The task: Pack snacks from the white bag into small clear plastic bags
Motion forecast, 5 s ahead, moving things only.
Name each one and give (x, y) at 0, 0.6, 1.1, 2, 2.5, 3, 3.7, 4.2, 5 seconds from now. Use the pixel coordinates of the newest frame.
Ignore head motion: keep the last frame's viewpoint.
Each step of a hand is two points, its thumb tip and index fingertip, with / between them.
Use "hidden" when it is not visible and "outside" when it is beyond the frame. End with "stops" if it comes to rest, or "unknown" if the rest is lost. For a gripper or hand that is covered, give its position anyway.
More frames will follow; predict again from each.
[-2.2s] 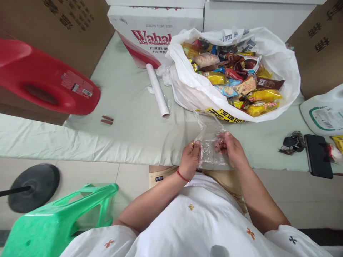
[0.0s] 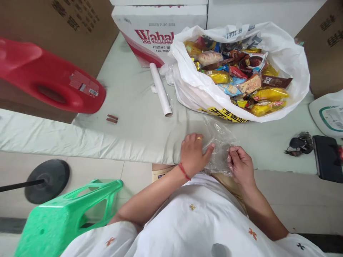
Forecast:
clear plastic film sheet: (219, 146) (215, 152) (210, 149) (214, 149) (219, 149) (218, 149) (217, 148) stops
left hand: (212, 144)/(205, 143) (194, 140)/(194, 149) (187, 144)/(187, 151) (190, 145)/(185, 154) (195, 124)/(190, 129) (212, 136)/(202, 134) (196, 126)/(200, 128) (198, 124)/(192, 127) (180, 114)/(181, 129)
right hand: (230, 147)/(229, 153) (247, 153)/(246, 141) (224, 125)/(224, 131) (238, 135)/(238, 136) (245, 132)/(245, 133) (243, 132)/(242, 132) (242, 132)/(242, 133) (242, 131)/(243, 132) (246, 127)/(246, 127)

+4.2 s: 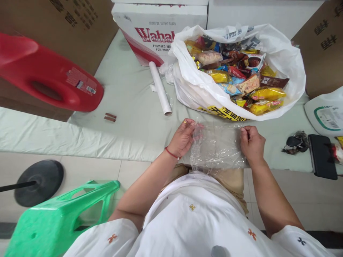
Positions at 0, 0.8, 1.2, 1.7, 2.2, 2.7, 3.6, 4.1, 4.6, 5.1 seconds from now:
clear plastic film sheet: (217, 146) (216, 144) (218, 145) (214, 144) (214, 144) (213, 145) (212, 148) (219, 144) (205, 146) (202, 144)
left hand: (198, 122)/(193, 125) (181, 113)/(181, 127) (192, 123)/(191, 128) (191, 128)/(186, 135) (198, 155)/(188, 160) (186, 141)/(183, 146) (182, 148)/(180, 153) (183, 151)/(181, 155) (173, 154)/(163, 160) (165, 157)/(156, 167)
right hand: (242, 129)/(242, 131) (245, 125)/(245, 126) (247, 124)/(246, 126) (245, 124)/(244, 123) (245, 123)/(243, 122) (264, 133)/(258, 131) (240, 183)/(244, 193) (192, 152)/(187, 153) (188, 131)/(185, 122) (189, 121)/(186, 115)

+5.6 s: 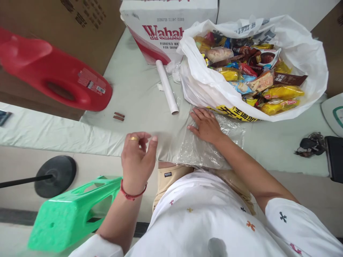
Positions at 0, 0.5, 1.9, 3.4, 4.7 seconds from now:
clear plastic film sheet: (210, 145) (216, 145) (207, 139) (202, 143) (202, 144)
left hand: (155, 138)/(151, 140) (204, 128)/(200, 116) (196, 135)/(194, 122) (191, 139)/(190, 126) (197, 150)/(192, 133)
right hand: (188, 126)/(190, 113) (193, 125)/(188, 114) (226, 183)/(214, 173) (193, 150)/(187, 145) (180, 116)/(179, 114)

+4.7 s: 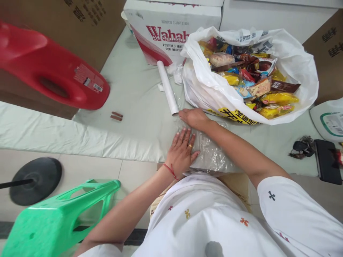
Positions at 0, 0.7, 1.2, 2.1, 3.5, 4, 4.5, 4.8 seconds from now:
beige cracker packet: (259, 88) (259, 88) (259, 88) (300, 55) (222, 138) (194, 147) (195, 148) (192, 146)
red snack bar: (247, 76) (247, 76) (247, 76) (247, 76) (214, 131) (187, 143) (192, 138) (189, 138)
left hand: (198, 151)/(193, 134) (194, 149)/(187, 130) (191, 146)/(188, 131) (190, 141)/(187, 128) (187, 139)/(187, 127) (180, 137)/(182, 125) (180, 136)/(181, 124) (188, 141)/(183, 125)
right hand: (181, 118)/(180, 116) (205, 134)/(199, 125) (230, 139)/(224, 131) (292, 52)/(298, 56) (218, 145)/(211, 134) (189, 154)/(186, 143) (199, 155)/(194, 143) (195, 152)/(191, 142)

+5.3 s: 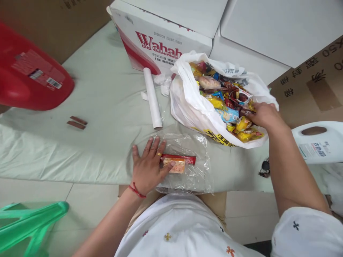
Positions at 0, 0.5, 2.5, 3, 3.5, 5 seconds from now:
dark brown snack packet: (249, 111) (263, 114) (175, 158) stops
reddish-brown snack packet: hidden hidden (230, 90) (228, 89) (233, 125) (181, 154)
left hand: (172, 160)/(167, 141) (173, 160)/(167, 142) (172, 163)/(171, 153) (172, 163)/(171, 154) (175, 166)/(170, 147) (180, 169)/(179, 155)
right hand: (246, 112)/(249, 110) (261, 115)/(268, 105) (237, 105)/(231, 104) (228, 90)/(231, 92) (236, 156)/(238, 146) (176, 138)/(173, 130)

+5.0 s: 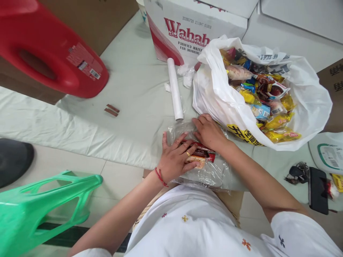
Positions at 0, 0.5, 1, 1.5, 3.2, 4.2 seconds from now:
clear plastic film sheet: (198, 153) (200, 160) (195, 158) (197, 160) (205, 164) (204, 164)
dark brown snack packet: (198, 153) (198, 153) (185, 150) (189, 150) hidden (203, 154)
reddish-brown snack packet: (200, 146) (193, 145) (185, 144) (197, 146) hidden (197, 146)
left hand: (199, 162)/(198, 148) (192, 156)/(197, 147) (191, 153)/(177, 137) (178, 148)/(170, 121) unknown
right hand: (196, 131)/(193, 123) (196, 141)/(192, 143) (193, 157)/(187, 157) (190, 163)/(186, 157) (192, 163)/(187, 160) (229, 157)/(222, 153)

